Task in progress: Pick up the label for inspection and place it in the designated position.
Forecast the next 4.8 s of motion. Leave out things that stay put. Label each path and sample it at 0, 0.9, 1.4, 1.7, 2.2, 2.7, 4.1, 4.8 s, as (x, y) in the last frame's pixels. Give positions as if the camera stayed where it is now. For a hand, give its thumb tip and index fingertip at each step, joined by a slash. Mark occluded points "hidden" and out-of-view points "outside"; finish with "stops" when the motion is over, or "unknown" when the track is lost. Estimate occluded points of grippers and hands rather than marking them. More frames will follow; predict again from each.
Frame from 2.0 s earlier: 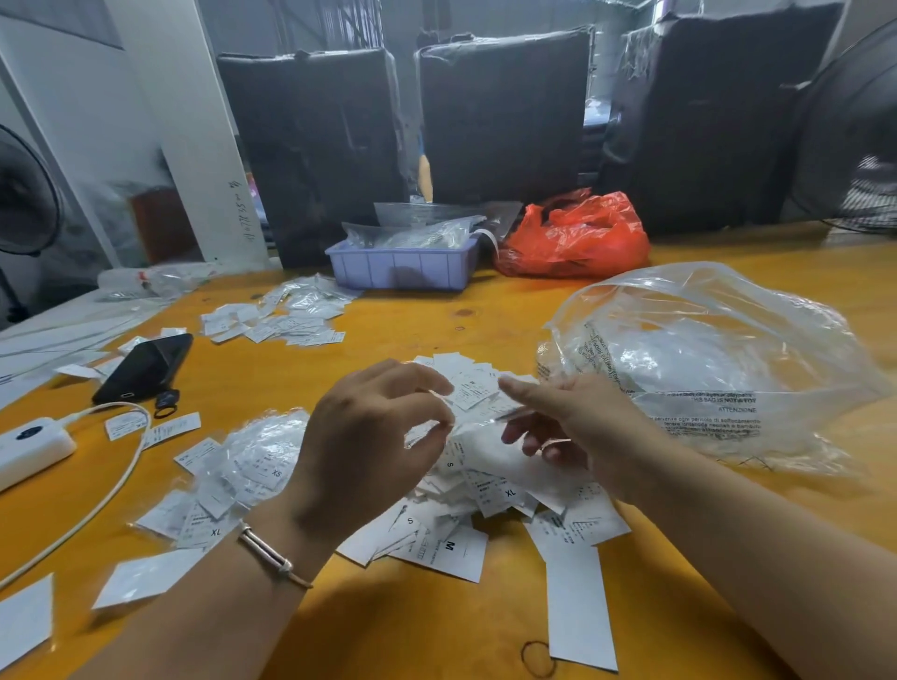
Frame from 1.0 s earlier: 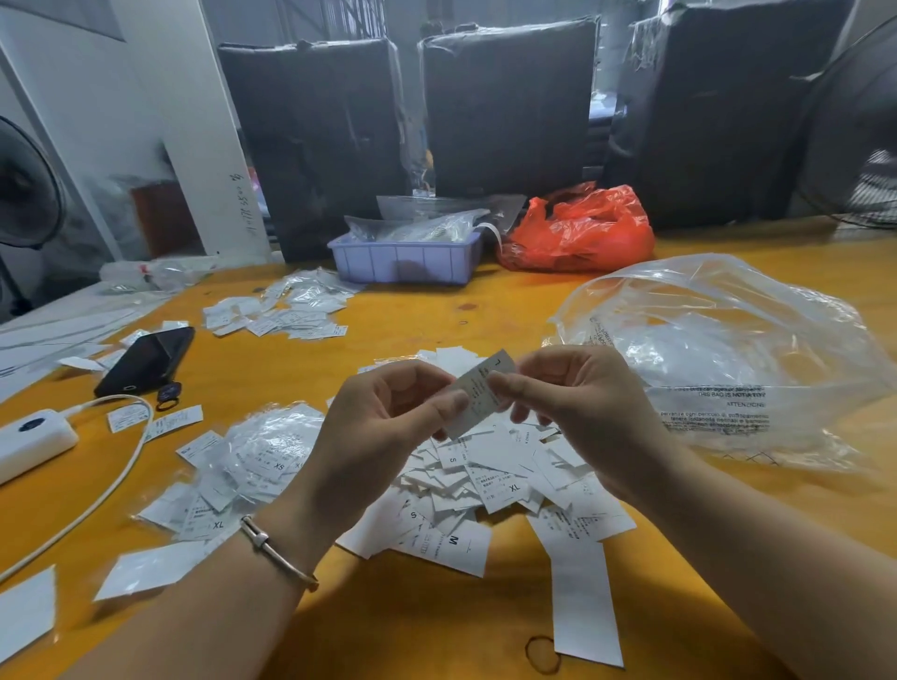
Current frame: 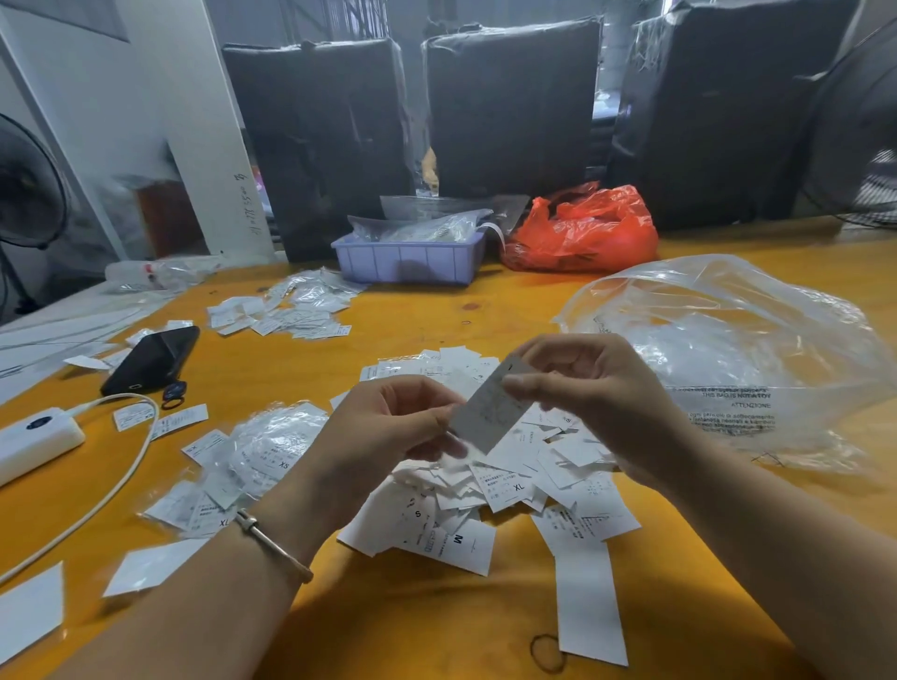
white paper size label: (495, 402) (539, 357) (546, 355) (545, 356) (528, 362) (546, 335) (500, 371) (502, 425)
small clear plastic sleeve: (464, 428) (472, 402) (482, 419) (482, 429) (486, 426) (472, 413) (484, 433) (485, 439)
left hand: (459, 412)/(467, 417) (476, 410)/(467, 413) (489, 418)/(479, 419) (482, 417)/(488, 413) (486, 427)/(492, 417) (472, 401)/(479, 403) (484, 428)/(477, 419) (494, 434)/(495, 439)
right hand: (504, 382)/(510, 390) (536, 370)/(556, 354) (534, 375)/(558, 338) (522, 354)/(544, 331) (521, 349)/(562, 343) (549, 325)/(536, 280) (503, 371)/(500, 325) (519, 405)/(509, 412)

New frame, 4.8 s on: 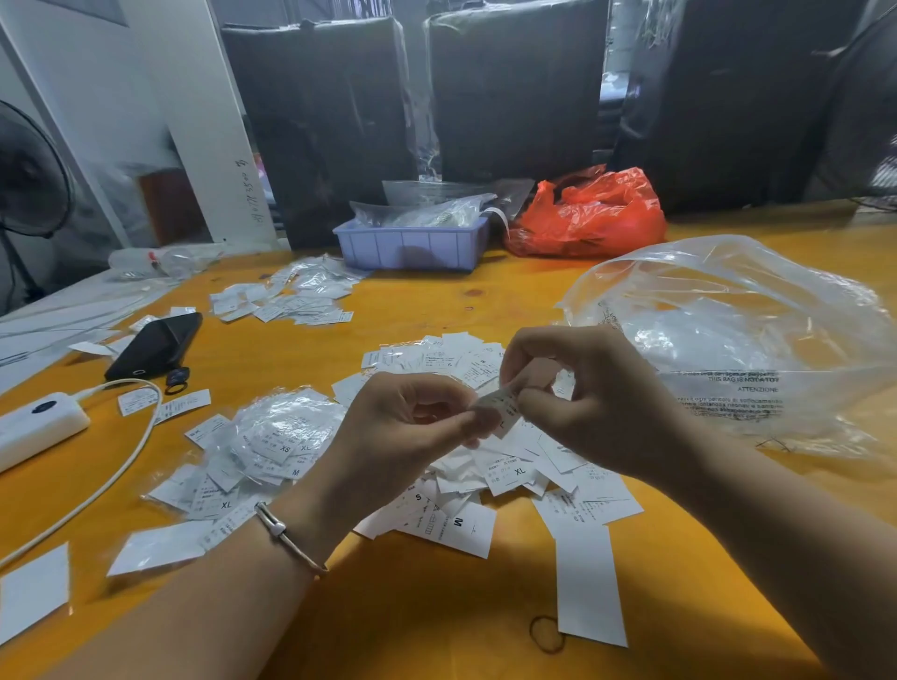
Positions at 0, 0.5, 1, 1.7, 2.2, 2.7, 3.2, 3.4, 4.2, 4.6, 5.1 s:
white paper size label: (502, 408) (470, 396) (453, 408) (440, 419) (452, 441) (487, 435) (456, 439) (380, 381) hidden hidden hidden
small clear plastic sleeve: (485, 422) (467, 404) (450, 414) (440, 421) (452, 441) (487, 435) (456, 443) (380, 385) hidden hidden hidden
left hand: (494, 417)/(495, 422) (476, 394)/(484, 396) (476, 387)/(484, 389) (485, 387)/(471, 401) (475, 393)/(469, 394) (476, 400)/(474, 391) (452, 390)/(461, 391) (377, 342)/(384, 345) (384, 377)/(395, 348) (422, 396)/(432, 378) (428, 399)/(438, 386)
right hand: (520, 388)/(509, 395) (495, 367)/(483, 349) (491, 381)/(476, 369) (471, 419)/(482, 387) (477, 412)/(479, 371) (494, 389)/(497, 360) (496, 385)/(495, 363) (506, 364)/(506, 355) (681, 350)/(664, 351) (681, 343)/(667, 346) (656, 331)/(652, 340)

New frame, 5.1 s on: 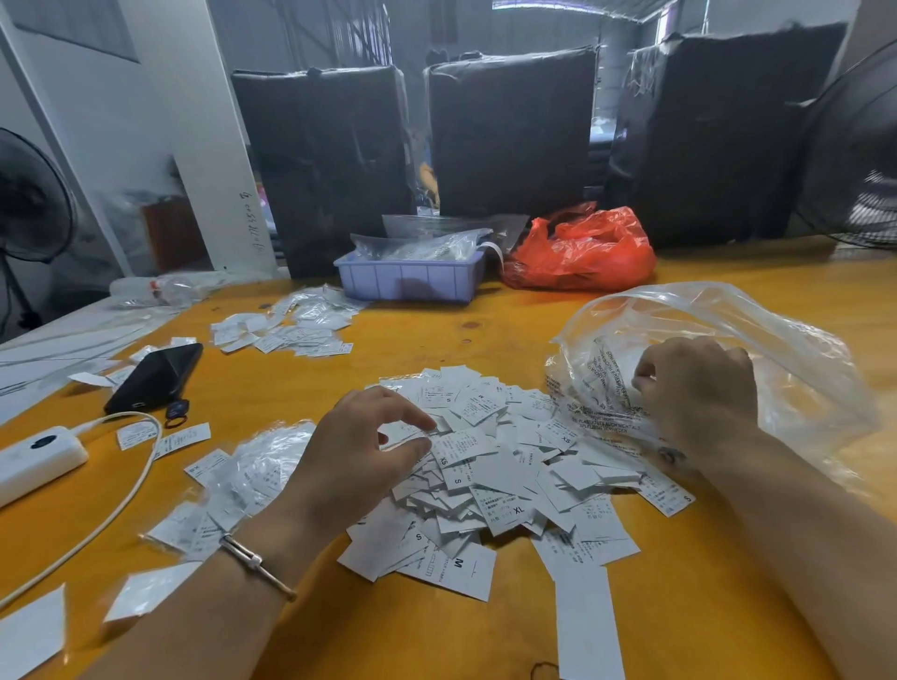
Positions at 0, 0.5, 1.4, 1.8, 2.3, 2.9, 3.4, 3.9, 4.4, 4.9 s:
white paper label, size L: (506, 474) (506, 474) (506, 474) (506, 474) (506, 474) (506, 474) (509, 474) (510, 403) (514, 358) (497, 392)
small clear plastic sleeve: hidden hidden (621, 362) (625, 375) (496, 416) (469, 425) (444, 420) (438, 406) (474, 437) (475, 452)
left hand: (429, 437)/(439, 424) (433, 437)/(442, 426) (435, 435)/(444, 426) (436, 435)/(445, 427) (469, 415)/(470, 385) (454, 416)/(465, 415) (446, 419)/(445, 414) (442, 414)/(439, 411) (475, 454)/(474, 450) (477, 449)/(478, 446)
right hand: (649, 369)/(645, 377) (624, 388)/(646, 365) (597, 353)/(618, 335) (616, 367)/(639, 362) (516, 400)/(507, 373) (488, 410)/(505, 401) (480, 464)/(494, 468) (525, 403)/(535, 400) (532, 351)/(551, 346) (518, 375)/(537, 381)

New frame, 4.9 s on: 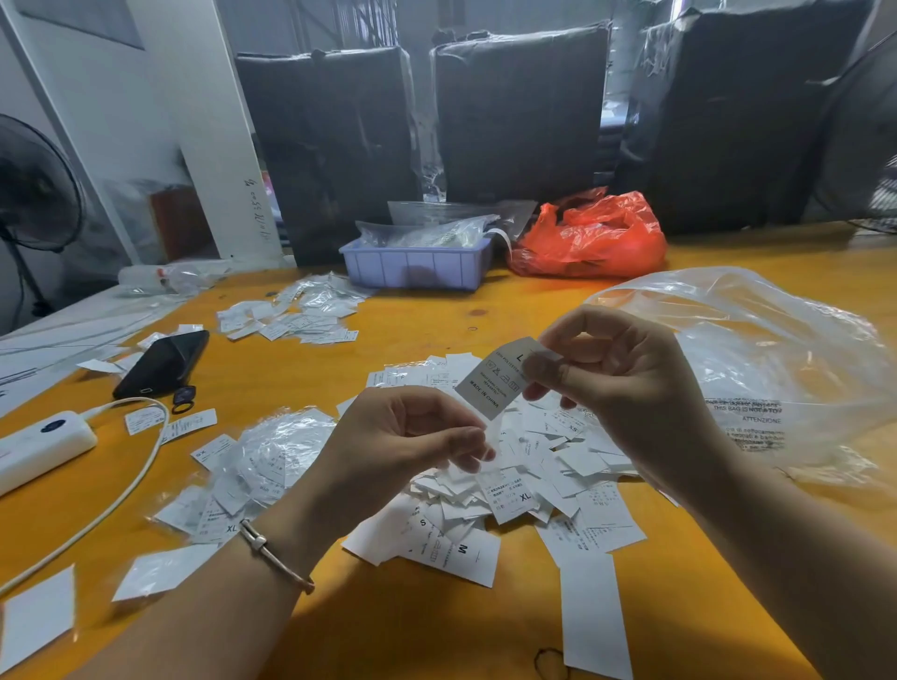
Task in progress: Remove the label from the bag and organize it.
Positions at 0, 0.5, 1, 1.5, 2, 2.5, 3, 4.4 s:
white paper label, size L: (502, 377) (487, 416) (474, 457) (397, 411) (324, 459) hidden hidden hidden
small clear plastic sleeve: (479, 437) (478, 443) (472, 462) (394, 418) (325, 459) hidden hidden hidden
small clear plastic sleeve: hidden hidden hidden hidden hidden hidden (557, 375) (454, 414)
left hand: (481, 435)/(483, 431) (485, 432)/(492, 431) (481, 433)/(485, 434) (400, 371)/(408, 389) (317, 420)/(323, 423) (391, 398)/(391, 401) (451, 406)/(447, 398) (441, 398)/(438, 388)
right hand: (524, 359)/(543, 366) (509, 399)/(518, 393) (494, 410)/(480, 405) (561, 347)/(563, 359) (662, 374)/(673, 377) (684, 377)/(684, 387) (566, 329)/(569, 336) (485, 445)/(474, 411)

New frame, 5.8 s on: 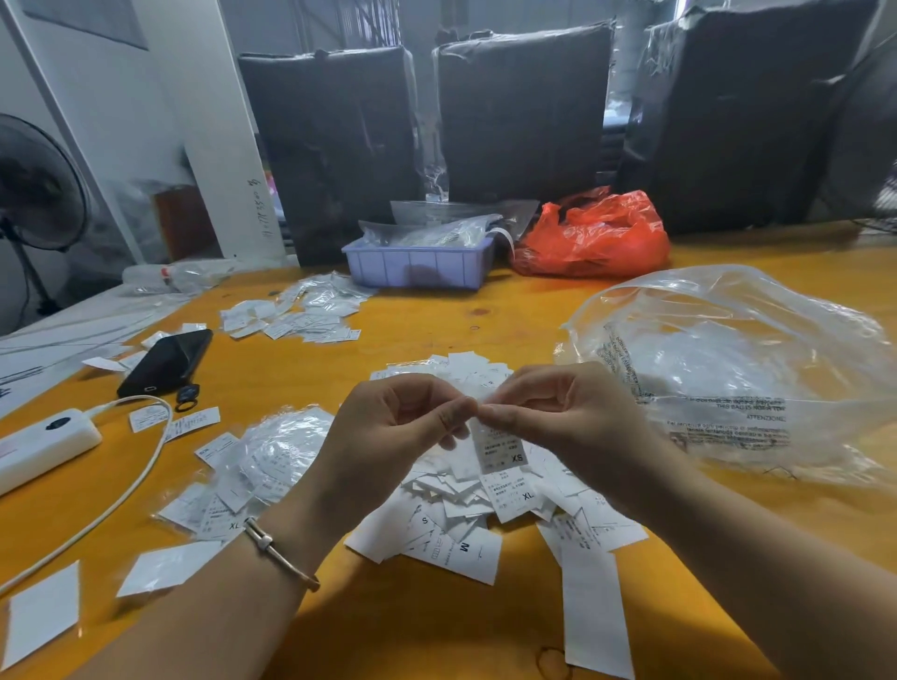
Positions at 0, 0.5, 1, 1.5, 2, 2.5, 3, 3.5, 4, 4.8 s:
white paper label, size XS: (496, 440) (551, 341) (519, 363) (519, 356) (514, 387) (488, 411) (459, 444) (451, 445) (319, 457) hidden
small clear plastic sleeve: (465, 425) (480, 428) (484, 432) (488, 427) (485, 437) (477, 436) (457, 447) (451, 448) (323, 457) hidden
left hand: (472, 407)/(473, 419) (478, 424)/(477, 422) (483, 424)/(482, 420) (485, 430)/(488, 431) (484, 421)/(483, 425) (481, 425)/(486, 427) (476, 421)/(481, 421) (471, 411)/(471, 419) (327, 424)/(323, 430) (438, 429)/(442, 426)
right hand: (479, 410)/(478, 415) (550, 332)/(561, 266) (518, 357)/(532, 290) (522, 353)/(531, 300) (518, 382)/(506, 337) (508, 394)/(499, 357) (496, 405)/(476, 411) (499, 417)/(486, 383) (629, 374)/(643, 353) (675, 372)/(665, 377)

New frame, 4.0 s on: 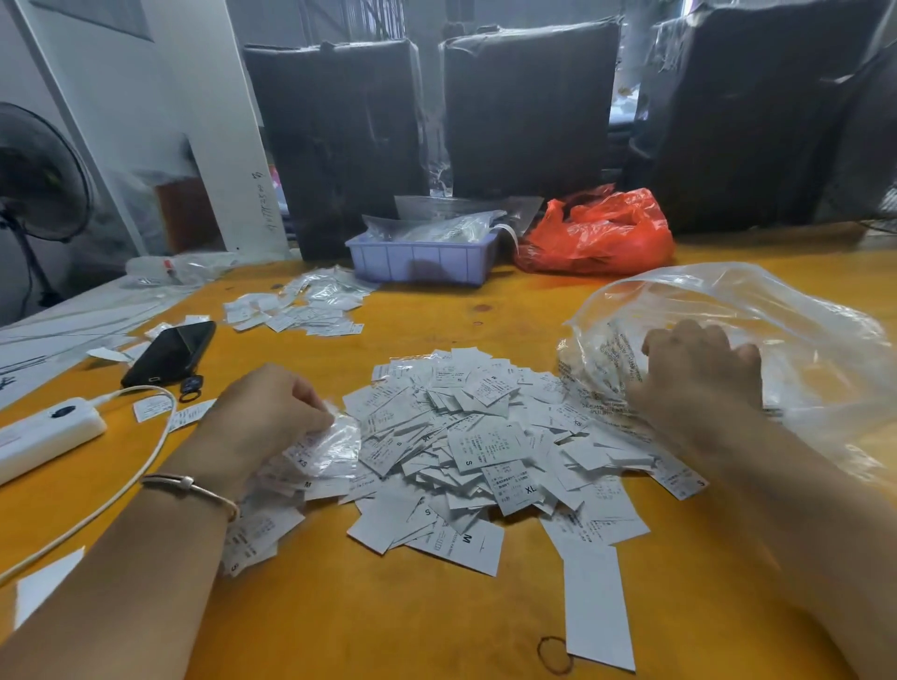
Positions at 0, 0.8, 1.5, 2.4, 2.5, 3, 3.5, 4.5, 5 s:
white paper label, size S: (489, 446) (489, 446) (489, 446) (489, 446) (489, 446) (489, 446) (496, 447) (549, 341) (531, 376)
small clear plastic sleeve: hidden hidden (531, 401) (486, 410) (481, 404) (450, 386) (453, 388) (490, 417) (498, 429)
left hand: (331, 417)/(326, 421) (441, 423)/(445, 419) (487, 397)/(476, 362) (473, 423)/(457, 420) (476, 425)/(454, 413) (447, 392)/(452, 394) (444, 396)/(451, 392) (480, 423)/(490, 420) (484, 425)/(497, 420)
right hand: (632, 370)/(646, 350) (678, 369)/(668, 374) (548, 353)/(543, 337) (715, 332)/(683, 307) (707, 345)/(677, 325) (507, 417)/(497, 386) (473, 464)/(470, 422) (550, 351)/(573, 266) (527, 376)/(527, 295)

